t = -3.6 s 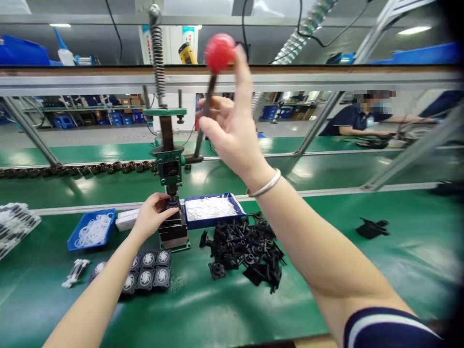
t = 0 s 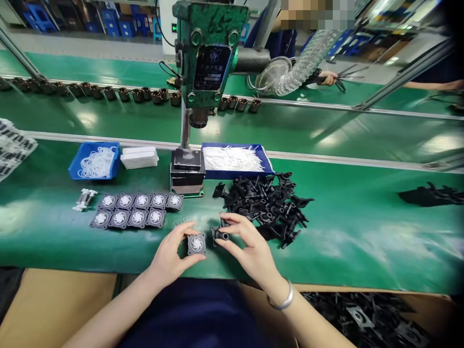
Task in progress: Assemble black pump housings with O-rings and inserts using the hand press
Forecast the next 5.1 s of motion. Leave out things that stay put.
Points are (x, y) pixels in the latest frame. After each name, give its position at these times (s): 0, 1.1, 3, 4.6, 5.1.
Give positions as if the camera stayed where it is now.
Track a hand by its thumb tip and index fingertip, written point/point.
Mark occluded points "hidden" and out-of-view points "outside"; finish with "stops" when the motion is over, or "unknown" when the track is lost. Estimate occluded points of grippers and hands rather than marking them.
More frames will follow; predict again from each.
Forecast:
press lever with red ball knob: (267, 24) hidden outside hidden hidden
square black housing with white insert: (196, 245) (185, 244) (187, 144) (423, 187) (422, 182)
black pump cover with nozzle: (220, 234) (198, 245) (188, 135) (434, 182) (428, 177)
left hand: (202, 254)/(194, 224) (201, 253)/(194, 224) (194, 147)/(184, 134) unknown
right hand: (217, 241)/(217, 236) (194, 249)/(197, 242) unknown

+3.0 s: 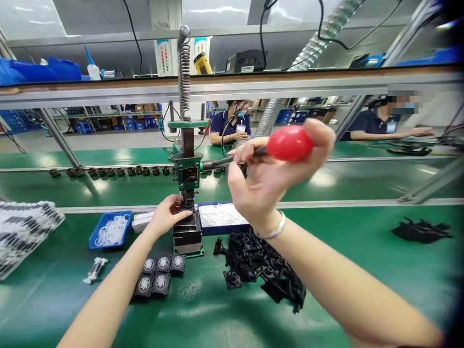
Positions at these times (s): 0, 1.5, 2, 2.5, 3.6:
press lever with red ball knob: (289, 144) hidden hidden hidden (218, 141)
square black housing with white insert: (186, 210) (410, 230) (407, 224) (392, 226) (392, 226)
black pump cover with nozzle: (187, 203) (413, 223) (407, 218) (391, 220) (391, 220)
square black housing with white insert: (178, 263) (178, 263) (178, 263) (178, 263) (209, 311)
black pump cover with nozzle: hidden hidden hidden (299, 251) (235, 308)
right hand: (231, 149)/(294, 101) (407, 227)/(436, 231) (388, 217)/(435, 228) (294, 228)/(290, 219) (230, 308)/(233, 304)

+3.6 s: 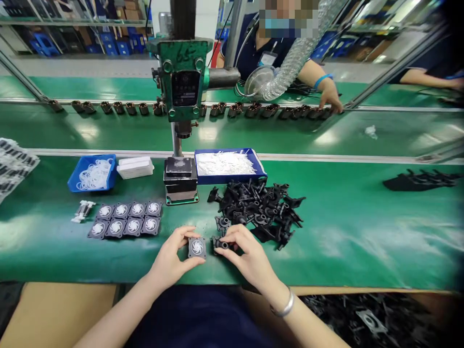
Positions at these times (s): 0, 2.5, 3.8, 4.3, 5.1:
square black housing with white insert: (196, 247) (177, 159) (397, 179) (392, 183) (392, 183)
black pump cover with nozzle: (221, 245) (177, 151) (404, 174) (394, 178) (394, 178)
black pump cover with nozzle: hidden hidden hidden (299, 198) (210, 245)
left hand: (201, 258)/(195, 230) (183, 162)/(175, 151) unknown

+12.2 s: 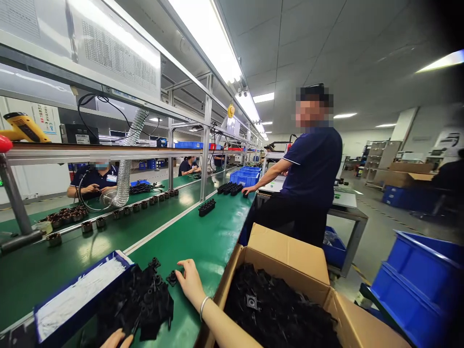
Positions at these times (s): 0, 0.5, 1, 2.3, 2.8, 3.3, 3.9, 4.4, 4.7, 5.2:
black pump cover with nozzle: (173, 278) (173, 278) (173, 278) (173, 278) (173, 267) outside outside outside outside outside
right hand: (179, 272)/(177, 265) (200, 262)/(203, 261) (200, 263)/(201, 259) (175, 274)/(172, 263) (167, 274)/(169, 270) outside outside outside outside outside

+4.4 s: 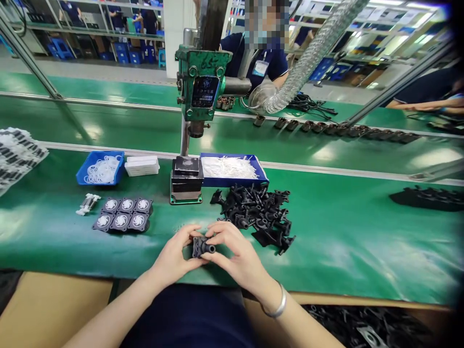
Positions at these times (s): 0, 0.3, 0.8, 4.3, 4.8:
square black housing with white insert: (197, 247) (195, 244) (196, 246) (463, 193) (462, 196)
black pump cover with nozzle: (208, 248) (203, 245) (203, 245) outside outside
right hand: (206, 252)/(210, 248) (198, 252)/(203, 245) (199, 254)/(203, 247) (452, 190)/outside (318, 198)/(317, 193)

